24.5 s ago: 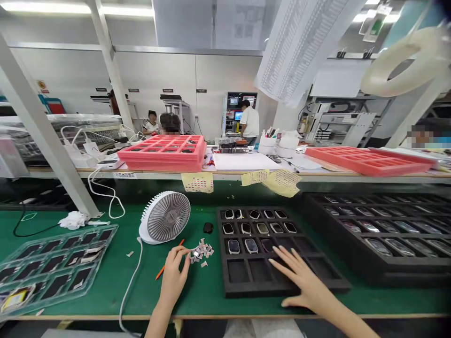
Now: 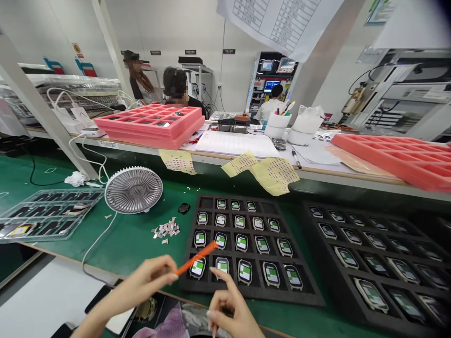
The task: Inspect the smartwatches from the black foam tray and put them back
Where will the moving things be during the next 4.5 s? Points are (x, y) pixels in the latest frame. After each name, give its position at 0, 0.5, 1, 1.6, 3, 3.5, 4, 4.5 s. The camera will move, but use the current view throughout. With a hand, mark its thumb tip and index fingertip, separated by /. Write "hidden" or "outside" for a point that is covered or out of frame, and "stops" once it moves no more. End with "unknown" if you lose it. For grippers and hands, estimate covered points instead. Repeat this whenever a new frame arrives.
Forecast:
orange pry stick: (196, 258) (248, 268) (297, 277) (241, 201) (264, 185) (270, 198) (277, 199) (278, 200)
smartwatch with lit screen: (222, 204) (222, 204) (222, 204) (225, 200) (240, 187) (244, 195) stops
smartwatch with lit screen: (236, 205) (236, 205) (236, 205) (239, 201) (252, 189) (253, 192) stops
left hand: (176, 272)/(172, 279) (193, 248)/(195, 245) (189, 244)/(193, 229) (225, 201)/(224, 197) (242, 190)/(240, 180) (246, 190)/(247, 189) (249, 197)/(248, 191) (247, 192)/(248, 191)

